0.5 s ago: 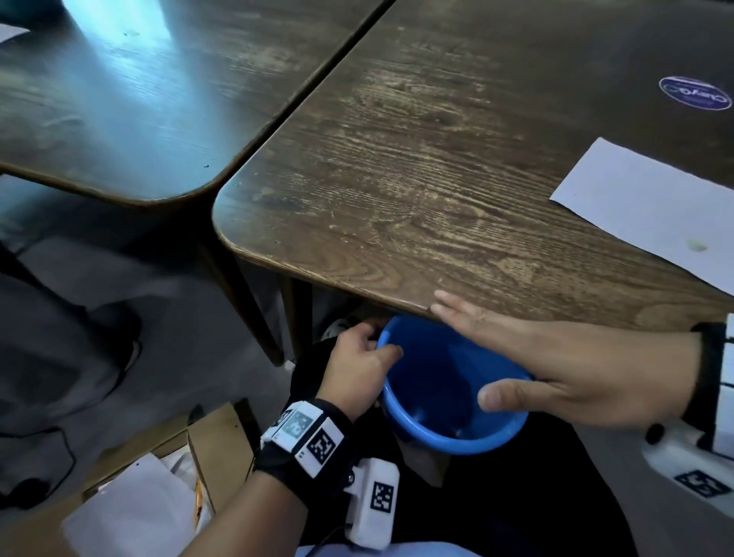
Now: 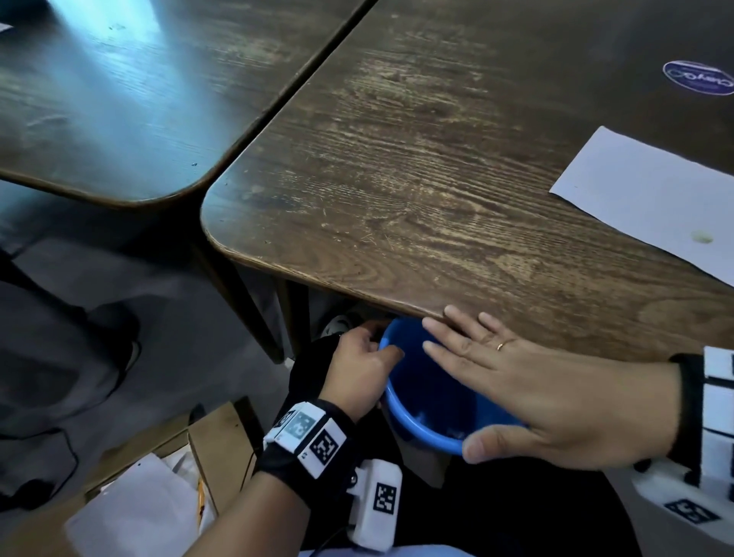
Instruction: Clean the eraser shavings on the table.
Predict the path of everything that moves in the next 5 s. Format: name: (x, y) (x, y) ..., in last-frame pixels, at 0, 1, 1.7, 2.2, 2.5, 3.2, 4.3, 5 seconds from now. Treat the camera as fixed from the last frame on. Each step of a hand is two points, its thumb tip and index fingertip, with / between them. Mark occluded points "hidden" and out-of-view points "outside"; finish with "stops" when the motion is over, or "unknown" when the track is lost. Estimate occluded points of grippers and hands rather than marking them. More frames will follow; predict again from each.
blue plastic bucket: (436, 396) (453, 389) (445, 388) (463, 385) (450, 385) (457, 387) (426, 375) (429, 389)
left hand: (405, 348)/(410, 332) (398, 350)/(404, 337) (397, 348)/(404, 335) (402, 345)/(406, 338) (400, 344)/(399, 330) (397, 350)/(402, 336) (366, 336)/(372, 322) (363, 340)/(371, 318)
right hand: (458, 454)/(419, 338) (468, 398)/(445, 285) (440, 394)/(421, 287) (464, 205)/(477, 162) (450, 217)/(468, 173) (448, 270)/(436, 207) (442, 141)/(472, 114) (374, 382)/(334, 285)

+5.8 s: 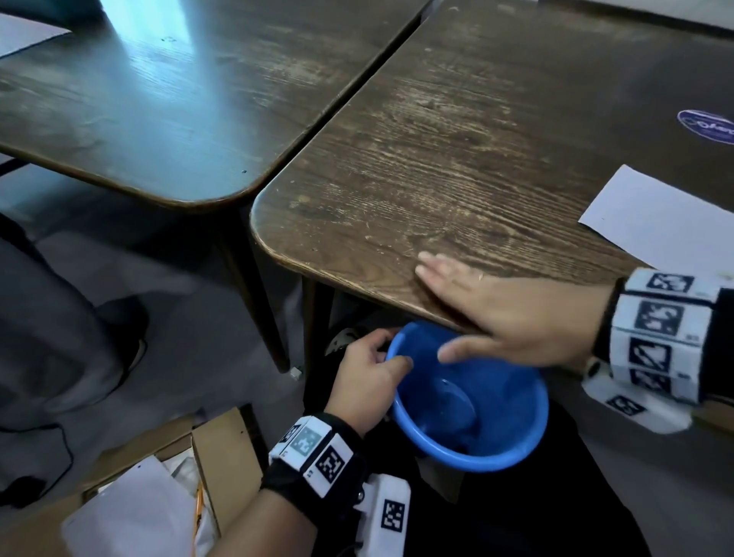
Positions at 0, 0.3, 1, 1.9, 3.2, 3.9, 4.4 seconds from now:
blue plastic bucket: (468, 402) (451, 405) (474, 425) (573, 434) (574, 191) (551, 116) (553, 104)
left hand: (407, 359)/(415, 342) (408, 360)/(417, 343) (441, 372)/(451, 351) (501, 357)/(519, 332) (528, 114)/(545, 86) (517, 55)/(533, 33) outside/(529, 24)
right hand: (441, 358)/(417, 267) (464, 448)/(431, 329) (479, 459)/(447, 352) (638, 397)/(605, 376) (604, 99)/(608, 79) (583, 34)/(583, 31) outside

